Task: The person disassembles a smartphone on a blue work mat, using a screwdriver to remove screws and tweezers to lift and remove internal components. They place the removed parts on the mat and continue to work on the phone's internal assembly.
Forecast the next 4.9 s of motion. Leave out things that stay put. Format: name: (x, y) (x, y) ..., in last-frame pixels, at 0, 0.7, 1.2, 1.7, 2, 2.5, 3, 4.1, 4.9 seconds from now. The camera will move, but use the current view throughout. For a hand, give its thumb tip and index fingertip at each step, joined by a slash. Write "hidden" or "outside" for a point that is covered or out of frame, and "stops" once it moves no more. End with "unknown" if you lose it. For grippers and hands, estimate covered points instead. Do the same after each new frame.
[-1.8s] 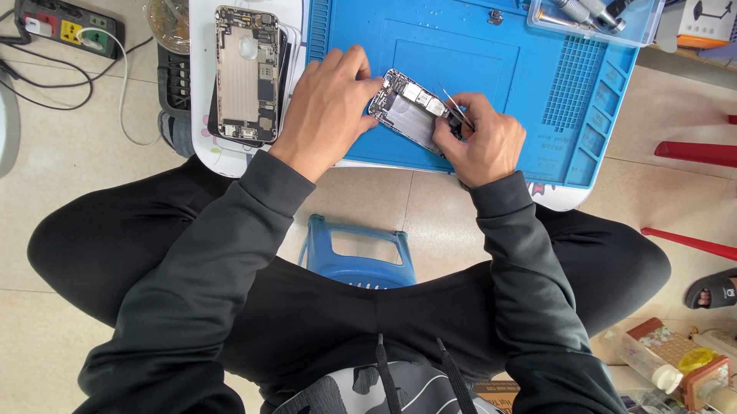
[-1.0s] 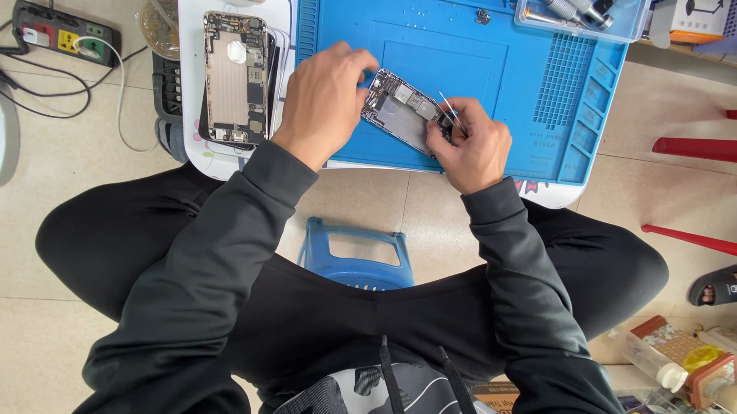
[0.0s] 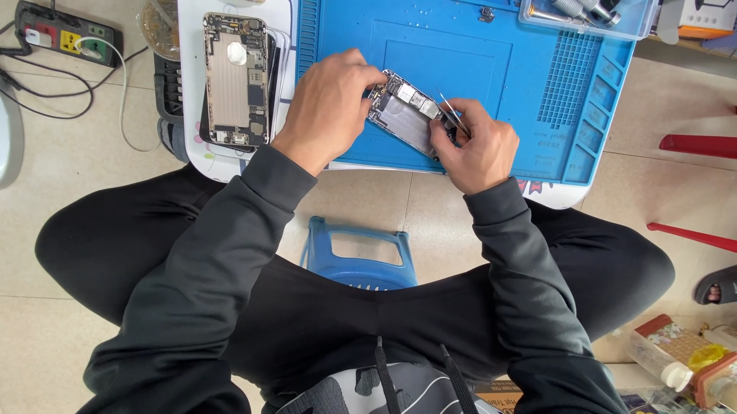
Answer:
metal tweezers: (455, 116) (467, 113) (477, 103) (411, 118) (402, 123) (396, 125) (394, 127) (393, 130) (386, 130)
left hand: (368, 100)/(380, 78) (380, 108)/(397, 79) (382, 111)/(393, 69) (368, 94)/(371, 81) stops
right hand: (439, 122)/(446, 110) (447, 119)/(451, 109) (452, 105)/(459, 100) (412, 115)/(404, 116) (398, 118)/(399, 121) (389, 119)/(395, 121) (388, 120)/(395, 123) (385, 122)/(393, 126) (381, 124)/(394, 132)

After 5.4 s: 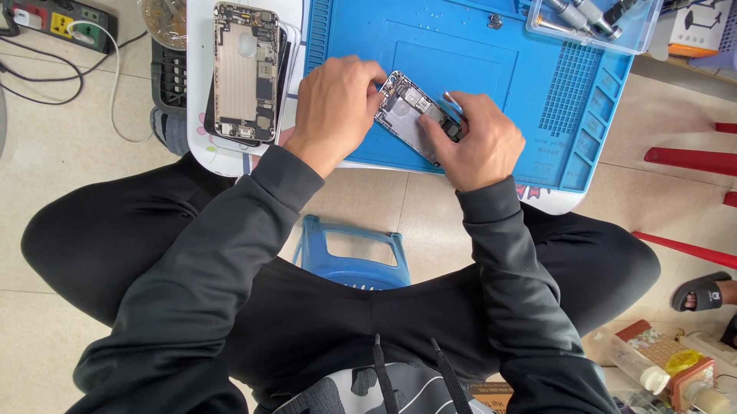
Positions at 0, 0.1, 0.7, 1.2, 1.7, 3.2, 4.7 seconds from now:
opened silver phone housing: (417, 117) (418, 116) (416, 116) (415, 118) (417, 118) (413, 134) (417, 136)
metal tweezers: (454, 105) (449, 112) (428, 127) (436, 118) (445, 118) (457, 121) (456, 123)
phone logic board: (423, 103) (423, 103) (423, 103) (423, 103) (427, 108) (425, 121) (436, 129)
left hand: (379, 96)/(381, 81) (379, 94)/(382, 80) (372, 96)/(375, 102) (372, 93)/(383, 79) (371, 93)/(383, 82) (380, 87)/(394, 83) (408, 128)/(410, 94)
right hand: (425, 114)/(448, 96) (424, 118)/(440, 102) (429, 109)/(446, 125) (432, 118)/(452, 115) (430, 121)/(449, 117) (436, 131)/(440, 111) (437, 125)/(444, 102)

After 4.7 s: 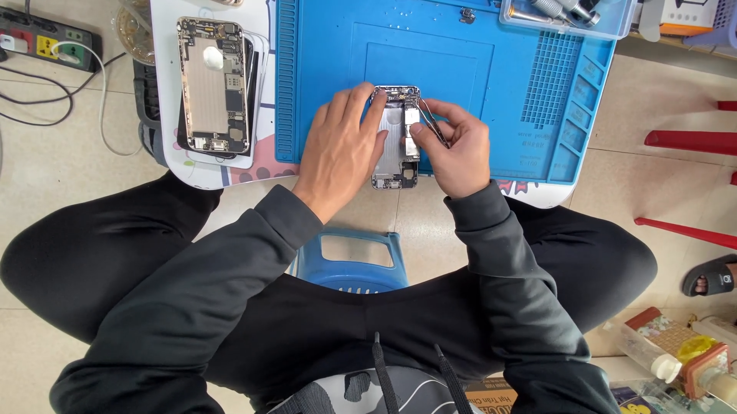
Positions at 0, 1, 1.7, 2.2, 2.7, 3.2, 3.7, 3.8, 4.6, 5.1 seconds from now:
metal tweezers: (432, 122) (457, 119) (474, 123) (476, 122) (487, 126) (580, 118) (626, 114) (616, 110) (568, 32) (518, 43)
phone logic board: (411, 129) (432, 118) (450, 118) (452, 115) (463, 115) (557, 102) (601, 106) (594, 101) (539, 56) (489, 74)
tiny dark phone component: hidden hidden hidden hidden (429, 95) (443, 56) (468, 71) (469, 68) (464, 70) (457, 80)
left hand: (384, 130)/(382, 96) (399, 83)/(405, 80) (425, 85)/(434, 91) (423, 81)/(432, 85) (424, 93)/(433, 97) (437, 65)/(439, 63) (467, 79)/(449, 80) (463, 71)/(445, 73) (456, 77)/(453, 69) (457, 86)/(450, 76)
right hand: (412, 125)/(418, 101) (434, 122)/(445, 104) (449, 121)/(456, 106) (455, 119)/(460, 108) (478, 122)/(473, 116) (562, 116)/(627, 54) (599, 111)/(615, 96) (593, 107)/(606, 94) (546, 45)/outside (496, 53)/(511, 32)

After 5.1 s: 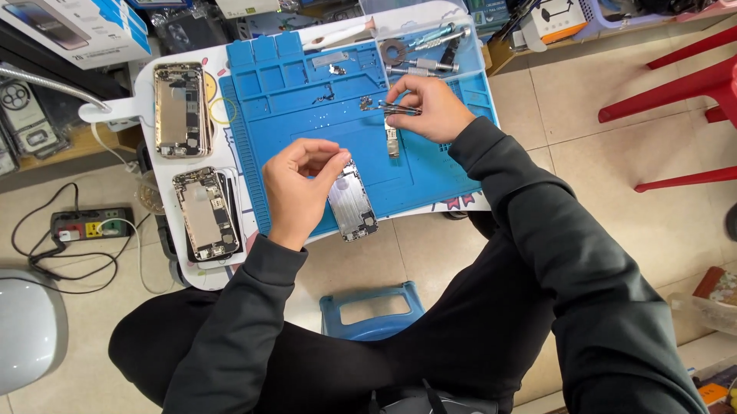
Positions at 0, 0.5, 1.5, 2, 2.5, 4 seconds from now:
metal tweezers: (398, 108) (399, 116) (399, 114) (371, 129) (354, 149) (402, 83)
tiny dark phone component: (347, 151) (353, 152) (357, 154) (350, 152) (343, 153) (365, 123)
left hand: (347, 154)/(341, 150) (349, 157)/(347, 156) (353, 158)/(350, 150) (338, 152)/(333, 132) (331, 152)/(324, 137) (357, 218)/(333, 168)
right hand: (387, 119)/(390, 103) (389, 130)/(392, 116) (387, 129)/(393, 114) (354, 151)/(354, 148) (349, 155)/(345, 150) (389, 89)/(397, 80)

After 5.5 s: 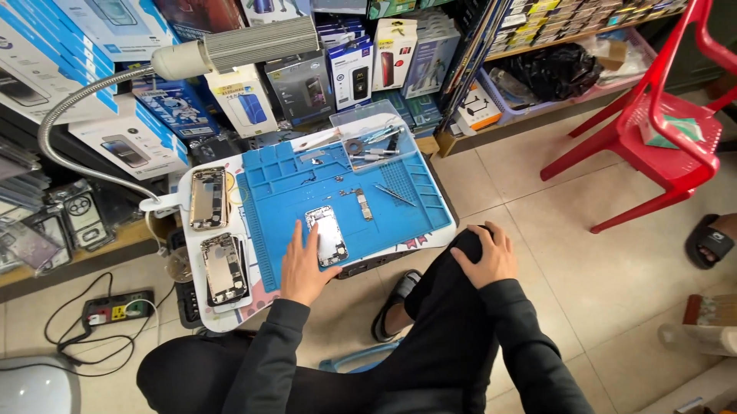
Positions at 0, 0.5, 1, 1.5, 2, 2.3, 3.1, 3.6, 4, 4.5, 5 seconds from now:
left hand: (341, 269)/(316, 225) (339, 256)/(311, 229) (337, 256)/(312, 229) (332, 253)/(317, 233) (154, 292)/(167, 294) (168, 314)/(164, 321) (215, 322)/(178, 320) (278, 348)/(276, 348) (272, 353)/(273, 351) (281, 332)/(279, 347) (368, 330)/(362, 331)
right hand: (452, 252)/(470, 226) (455, 235)/(473, 217) (457, 223)/(468, 213) (464, 212)/(469, 219) (459, 215)/(462, 217) (459, 224)/(466, 213) (450, 245)/(478, 218) (428, 309)/(428, 287) (433, 307)/(431, 289) (425, 286)/(429, 285) (339, 296)/(346, 316)

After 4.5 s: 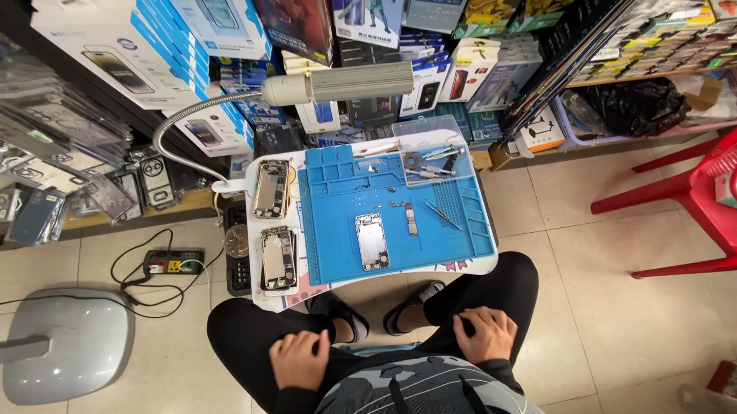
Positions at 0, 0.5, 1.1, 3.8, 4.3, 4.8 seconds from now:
left hand: (321, 332)/(317, 344) (394, 341)/(389, 339) (389, 390)/(385, 387) unknown
right hand: (458, 316)/(462, 317) (373, 305)/(375, 321) (374, 306)/(380, 306) (373, 306)/(380, 309) (372, 307)/(376, 316) (396, 302)/(389, 301)

